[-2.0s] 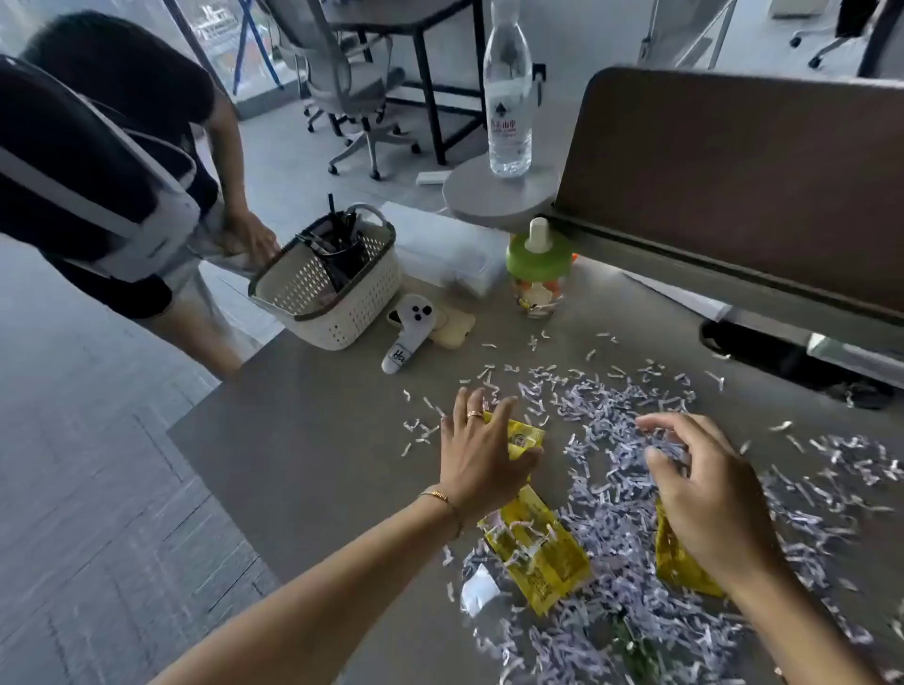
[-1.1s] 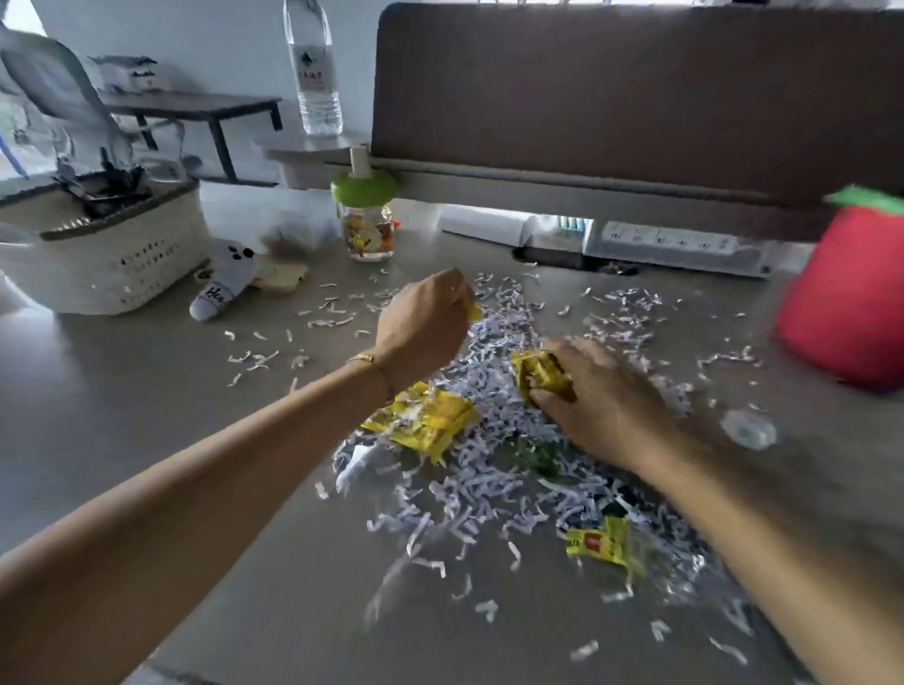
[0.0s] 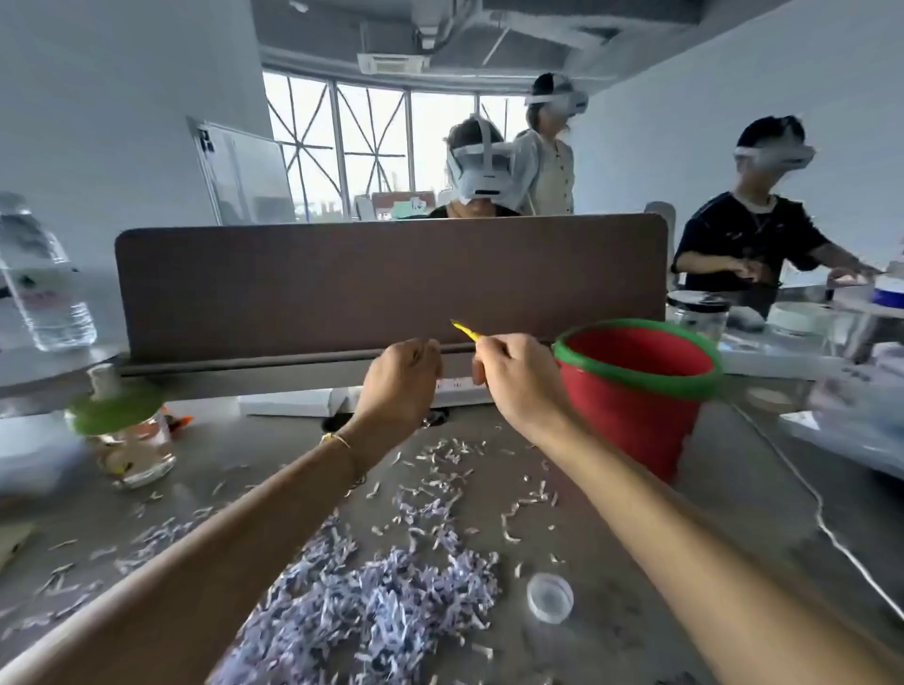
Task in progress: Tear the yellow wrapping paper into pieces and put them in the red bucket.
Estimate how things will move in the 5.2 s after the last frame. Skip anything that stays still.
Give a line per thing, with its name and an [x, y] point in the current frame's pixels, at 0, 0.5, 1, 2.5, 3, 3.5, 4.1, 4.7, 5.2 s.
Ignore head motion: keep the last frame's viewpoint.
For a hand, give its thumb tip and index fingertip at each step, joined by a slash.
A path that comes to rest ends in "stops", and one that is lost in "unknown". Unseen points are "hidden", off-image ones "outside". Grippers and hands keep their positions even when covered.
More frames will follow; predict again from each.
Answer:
small yellow wrapper with red logo: outside outside outside outside outside [460, 547] hidden hidden hidden
left hand: [433, 346]/[434, 378] [563, 276]/[577, 294] [652, 322]/[647, 322] [434, 572]/[397, 618] [357, 601]/[325, 669] [386, 535]/[369, 597] [544, 297]/[528, 336] [609, 308]/[617, 314] [638, 345]/[634, 345]
right hand: [483, 343]/[487, 381] [605, 349]/[610, 341] [673, 340]/[659, 322] outside outside [435, 553]/[456, 584] [628, 243]/[629, 291] [631, 339]/[638, 347] [669, 341]/[667, 354]

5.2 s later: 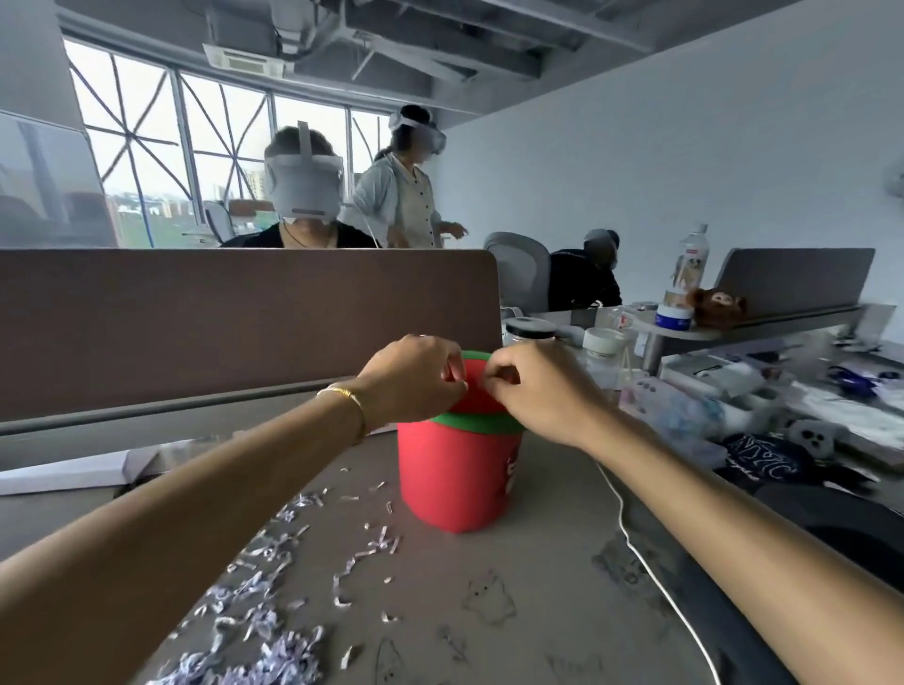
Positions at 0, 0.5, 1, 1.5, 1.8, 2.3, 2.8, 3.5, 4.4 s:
left hand: [462, 382]/[461, 381] [302, 614]/[324, 595] outside outside outside outside outside [392, 321]/[366, 366] [479, 369]/[478, 380]
right hand: [487, 379]/[486, 391] [365, 569]/[345, 564] outside outside outside outside outside [441, 312]/[444, 335] [512, 360]/[484, 366]

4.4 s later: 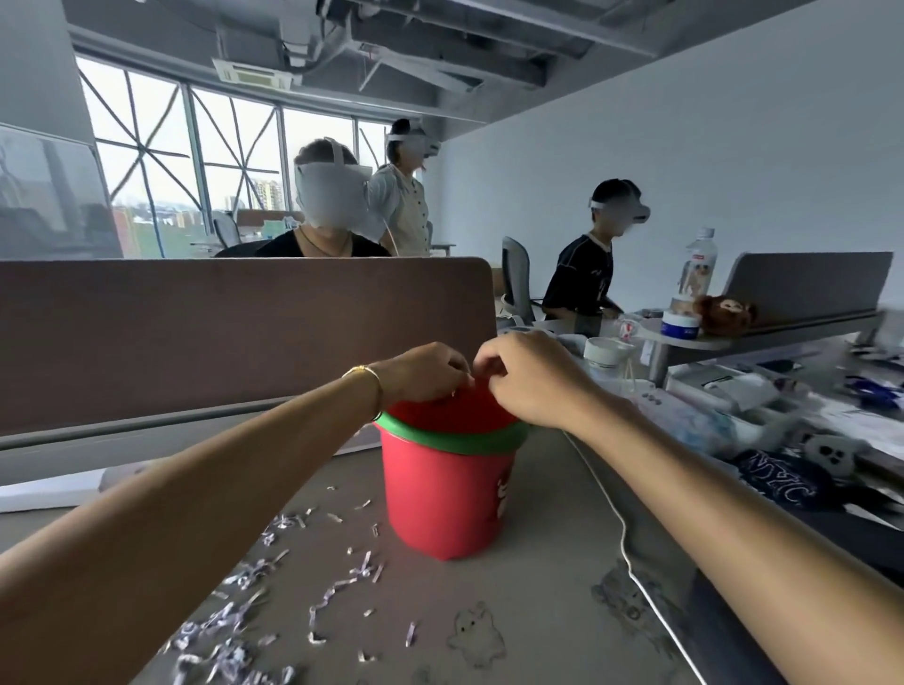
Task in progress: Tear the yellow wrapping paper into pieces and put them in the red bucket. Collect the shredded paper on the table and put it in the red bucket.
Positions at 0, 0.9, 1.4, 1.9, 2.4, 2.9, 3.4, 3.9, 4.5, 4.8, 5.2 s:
left hand: [469, 384]/[468, 395] [191, 624]/[255, 565] outside outside unknown
right hand: [501, 375]/[472, 381] [267, 636]/[237, 590] outside outside outside outside [364, 371]/[390, 429] [427, 343]/[445, 377] [464, 379]/[464, 394] [502, 377]/[485, 389] [462, 377]/[448, 375]

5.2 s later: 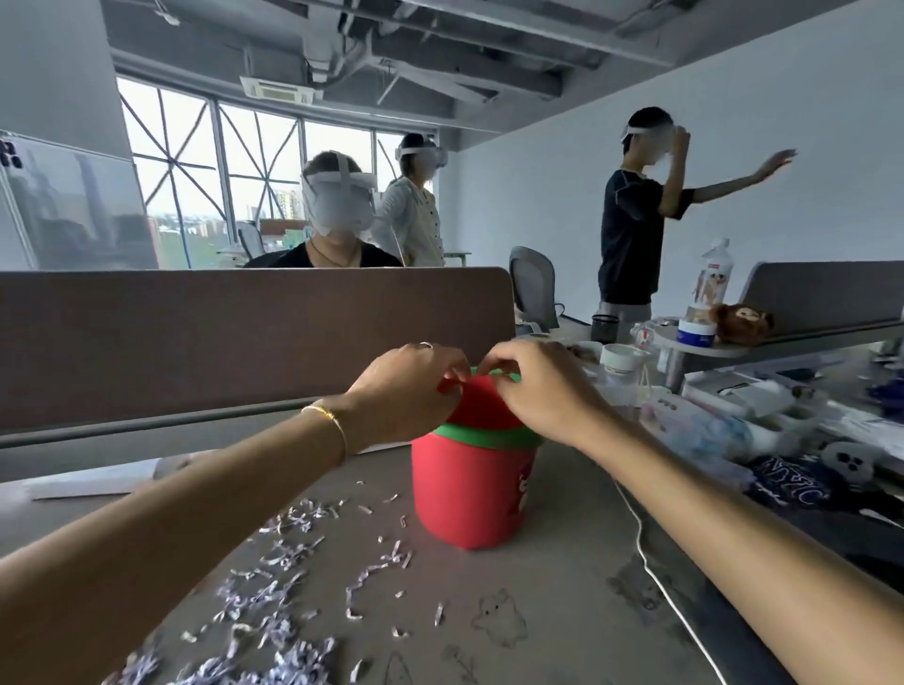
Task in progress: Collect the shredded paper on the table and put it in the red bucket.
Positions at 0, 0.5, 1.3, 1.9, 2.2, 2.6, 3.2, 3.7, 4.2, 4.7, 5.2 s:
shredded white paper: [268, 621] [268, 621] outside [222, 666] [226, 667] [298, 522] [440, 358] [462, 365] [482, 402] outside outside
left hand: [451, 387]/[470, 378] [245, 596]/[275, 559] outside [156, 650]/outside [187, 611]/[136, 663] [232, 519]/[201, 567] [409, 344]/[385, 375] [452, 328]/[434, 358] [487, 371]/[483, 388] [472, 387]/[492, 399] [341, 509]/[370, 484]
right hand: [489, 377]/[475, 375] [336, 562]/[300, 538] outside/[215, 684] outside/[227, 662] outside [259, 528]/[299, 561] [437, 318]/[462, 350] [476, 350]/[475, 372] [523, 356]/[516, 375] [500, 352]/[489, 366] [388, 460]/[372, 462]

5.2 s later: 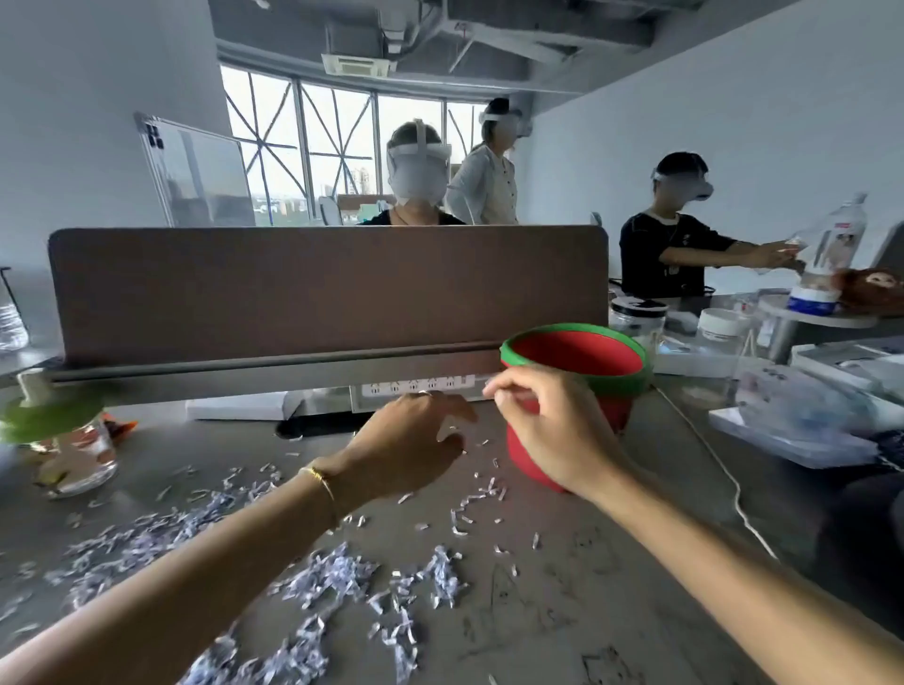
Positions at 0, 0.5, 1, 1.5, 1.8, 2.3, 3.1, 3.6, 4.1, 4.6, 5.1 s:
shredded white paper: [304, 586] [304, 586] [272, 595] [263, 609] [251, 632] [302, 542] [253, 570] [277, 560] [395, 393] [536, 308] [576, 352]
left hand: [455, 435]/[479, 416] [368, 514]/[388, 482] [269, 482]/[263, 460] [174, 524]/[172, 490] [134, 526]/[117, 507] [236, 565]/[233, 526] [158, 555]/[100, 601] [215, 506]/[179, 550] [325, 391]/[298, 425] [497, 293]/[475, 319] [555, 276]/[540, 304]
right hand: [501, 393]/[486, 395] [433, 450]/[447, 422] [340, 471]/[338, 449] [240, 492]/[241, 466] [205, 573]/[196, 525] [257, 581]/[262, 507] [168, 608]/[209, 535] [230, 535]/[260, 563] [363, 376]/[380, 411] [546, 283]/[558, 302] [575, 329]/[572, 335]

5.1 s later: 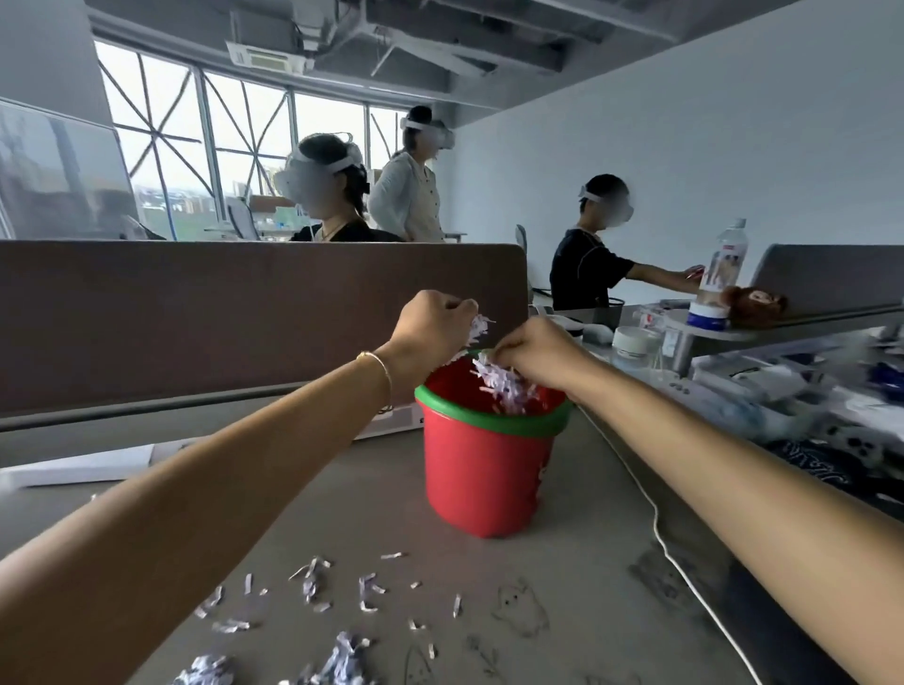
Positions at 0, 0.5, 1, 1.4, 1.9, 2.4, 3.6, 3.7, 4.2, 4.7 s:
shredded white paper: [497, 376] [483, 371] [249, 662] [249, 662] [249, 662] [249, 662] outside outside outside outside
left hand: [469, 303]/[453, 336] [502, 333]/[488, 362] [523, 376]/[511, 393] [449, 365]/[463, 356] [210, 517]/[238, 482] outside outside outside outside outside
right hand: [492, 360]/[489, 368] [537, 362]/[521, 367] [547, 365]/[530, 373] [495, 365]/[467, 341] [257, 498]/[219, 487] [81, 560]/[97, 509] outside outside outside outside/[136, 605]

